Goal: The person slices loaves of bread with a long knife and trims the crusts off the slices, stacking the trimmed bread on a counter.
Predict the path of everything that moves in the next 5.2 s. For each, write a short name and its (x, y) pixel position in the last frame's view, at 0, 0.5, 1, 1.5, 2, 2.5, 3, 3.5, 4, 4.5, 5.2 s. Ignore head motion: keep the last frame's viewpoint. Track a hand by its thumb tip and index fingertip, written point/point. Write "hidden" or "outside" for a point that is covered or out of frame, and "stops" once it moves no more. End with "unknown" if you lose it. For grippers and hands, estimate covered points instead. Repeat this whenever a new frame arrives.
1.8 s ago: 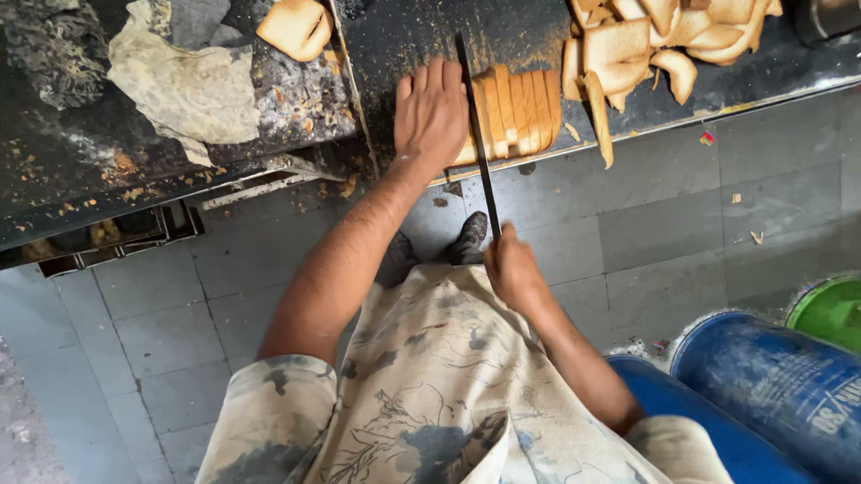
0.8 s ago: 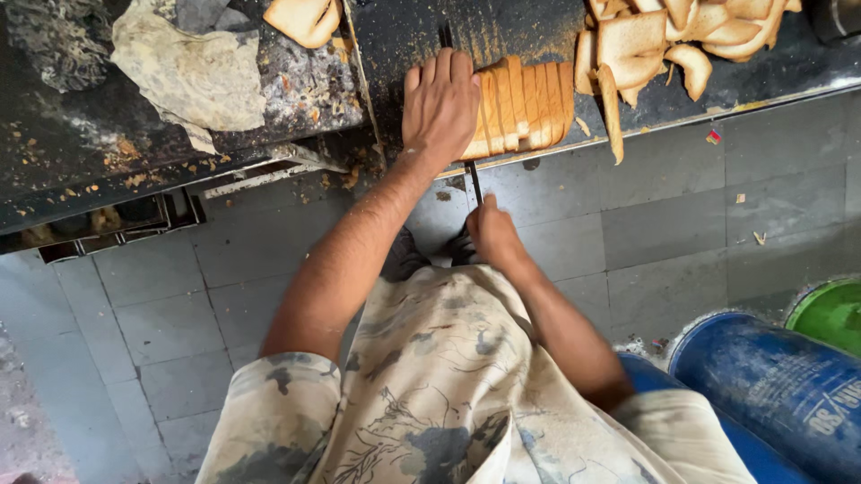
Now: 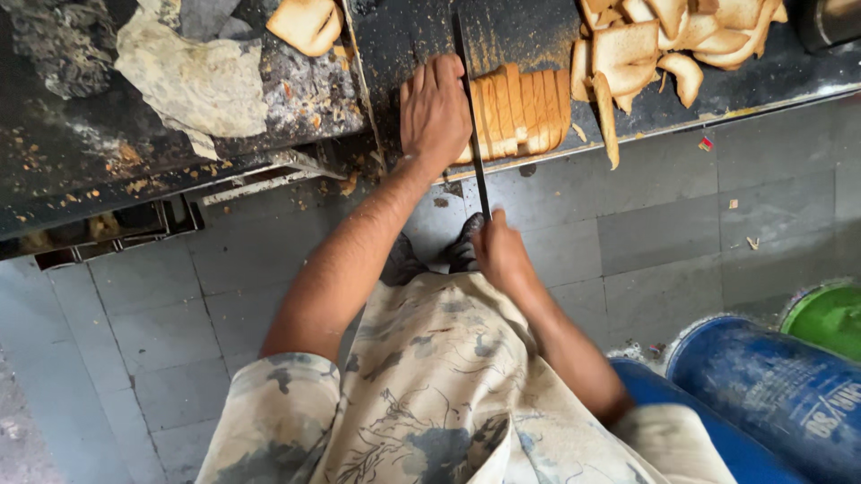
long bread knife: (474, 124) (456, 105) (450, 99) (471, 100) (463, 96) (447, 103) (472, 88) (472, 167) (465, 157) (458, 164) (459, 119)
sliced bread loaf: (495, 116) (496, 115) (502, 113) (509, 115) stops
left hand: (455, 83)/(457, 67) (456, 82)/(456, 73) (462, 81)/(460, 70) (449, 88)/(456, 71) (454, 81)/(459, 73) (454, 81)/(460, 71) (449, 73)/(446, 60) (441, 78)/(440, 64) (441, 76)/(439, 74) (443, 82)/(443, 82) (432, 69)/(436, 87)
right hand: (476, 231)/(490, 225) (464, 211)/(478, 207) (463, 201)/(476, 198) (477, 203)/(491, 202) (467, 198)/(482, 194) (456, 205)/(468, 202) (479, 182)/(492, 173) (481, 261)/(493, 250) (478, 257)/(489, 247) (467, 249)/(479, 237) (471, 209)/(482, 209)

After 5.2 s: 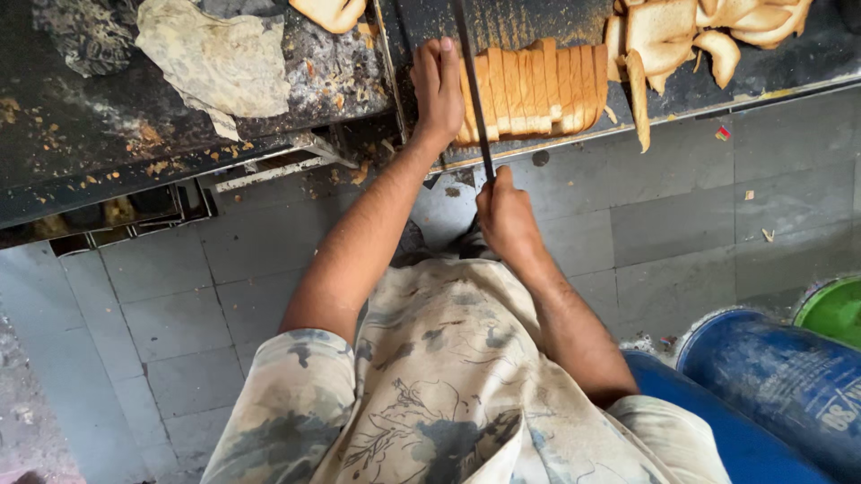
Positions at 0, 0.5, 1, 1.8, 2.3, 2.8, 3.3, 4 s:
long bread knife: (475, 94) (473, 113) (471, 104) (464, 79) (461, 81) (460, 89) (460, 130) (636, 101)
left hand: (448, 44)/(451, 64) (453, 44)/(450, 56) (454, 42)/(444, 56) (453, 37)/(437, 56) (469, 37)/(436, 55) (474, 40)/(431, 55) (473, 37)/(440, 59) (462, 54)/(449, 60)
right hand: (485, 187)/(496, 187) (481, 214)/(495, 205) (477, 209)/(493, 203) (468, 177)/(482, 173) (467, 178)/(480, 173) (469, 195)/(481, 190) (475, 216)/(483, 211) (606, 205)/(619, 193)

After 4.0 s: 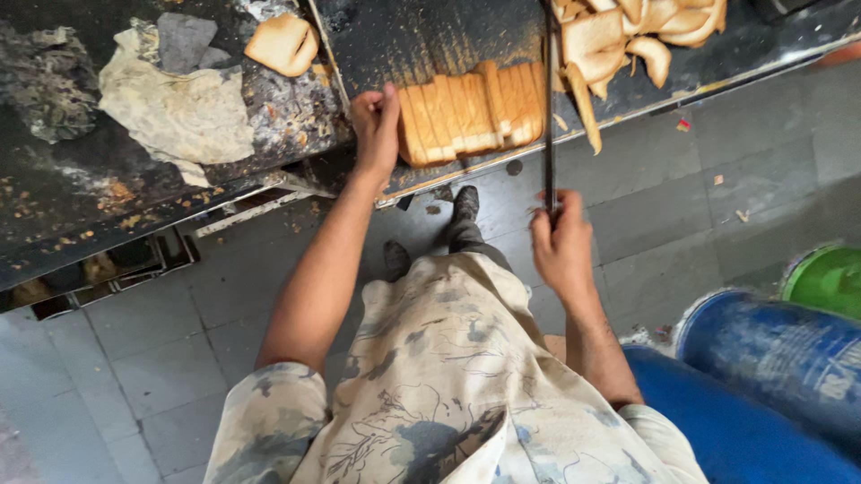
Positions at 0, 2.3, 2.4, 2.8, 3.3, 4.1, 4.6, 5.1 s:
long bread knife: (549, 114) (534, 61) stops
sliced bread loaf: (472, 113) outside outside outside hidden hidden hidden hidden
right hand: (539, 211)/(549, 198) outside outside (581, 60)/(574, 18) (576, 171)/(575, 144) outside outside outside

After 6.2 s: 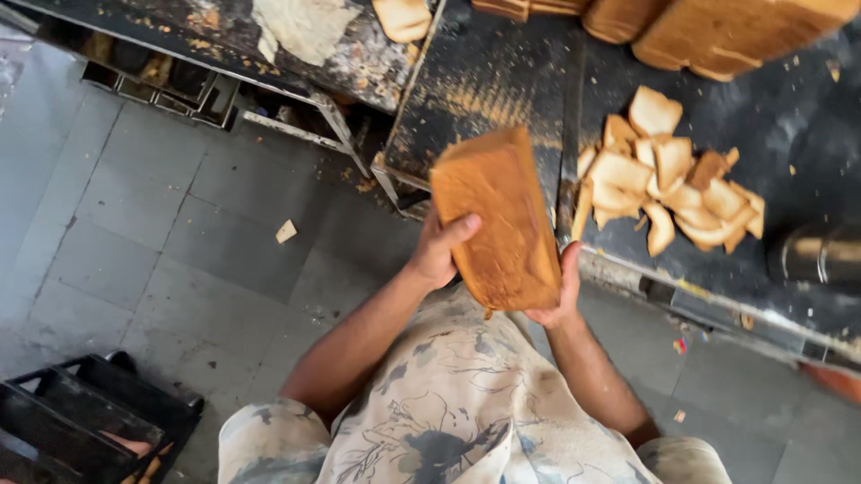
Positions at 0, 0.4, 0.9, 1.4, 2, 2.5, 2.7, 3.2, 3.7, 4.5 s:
long bread knife: (570, 141) (570, 141) (570, 141) (570, 141) (553, 122) (525, 119) (513, 103) (503, 111) (500, 116) (494, 133)
whole golden bread loaf: (496, 222) (508, 137) (472, 93) (480, 78) (479, 76) (474, 91) (478, 91) (481, 93) stops
left hand: (473, 222)/(472, 179) (502, 149)/(466, 94) (450, 126)/(459, 31) (510, 92)/outside (476, 133)/(502, 33) (517, 62)/(505, 58) (516, 61)/(506, 57) (516, 64)/(510, 60) stops
right hand: (577, 248)/(520, 230) (509, 209)/(558, 154) (465, 145)/(492, 118) (530, 161)/(546, 158) (546, 180)/(552, 170) (485, 186)/(493, 183) (478, 170)/(493, 168) (466, 189)/(473, 195) (455, 197)/(470, 200) (454, 213)/(460, 218)

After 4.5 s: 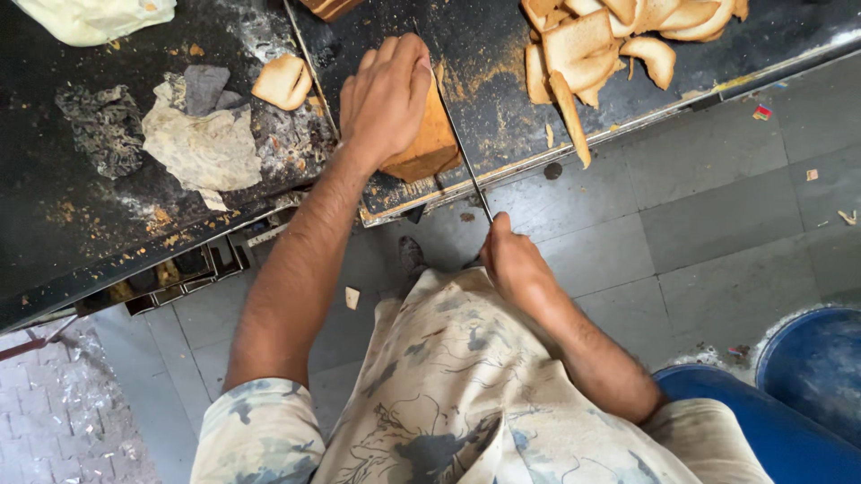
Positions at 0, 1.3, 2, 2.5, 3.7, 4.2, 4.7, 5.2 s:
long bread knife: (456, 134) (459, 149) (444, 130) (447, 155) (511, 129) (499, 115) (405, 75) (411, 85)
trimmed strip of bread crust: hidden (454, 126) (454, 126) (454, 126) (502, 62) (491, 46) stops
left hand: (423, 64)/(418, 63) (422, 66)/(419, 66) (426, 66)/(422, 63) (429, 67)/(425, 63) (367, 148)/(360, 119) (484, 109)/(453, 47) (446, 73)/(439, 69) (443, 77)/(439, 71)
right hand: (486, 237)/(495, 234) (495, 240)/(500, 243) (472, 216)/(483, 203) (486, 238)/(497, 229) (556, 191)/(564, 192) (549, 203)/(550, 209) (494, 172)/(505, 178) (492, 204)/(506, 202)

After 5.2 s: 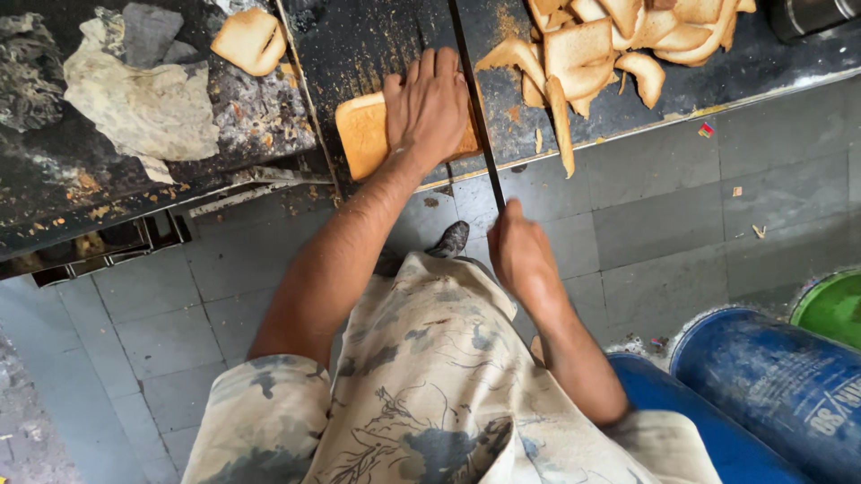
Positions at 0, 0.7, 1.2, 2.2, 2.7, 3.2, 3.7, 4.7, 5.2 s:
long bread knife: (480, 118) (485, 145) (472, 158) (472, 101) (460, 91) (452, 94) (464, 119) (459, 146) (475, 97)
whole golden bread loaf: (408, 128) (410, 127) (412, 127) (422, 123) (421, 124) (428, 122) (428, 123) (429, 121) (432, 115)
left hand: (458, 79)/(453, 71) (460, 77)/(454, 71) (458, 79)/(452, 75) (455, 81)/(448, 75) (452, 83)/(450, 76) (452, 87)/(449, 81) (438, 89)/(434, 77) (448, 78)/(440, 73) (426, 79)/(429, 59)
right hand: (494, 223)/(508, 223) (502, 245)/(513, 239) (488, 243)/(497, 238) (484, 203)/(496, 190) (473, 192)/(486, 188) (469, 194)/(481, 186) (477, 220)/(494, 218) (480, 236)/(489, 230) (487, 197)/(498, 196)

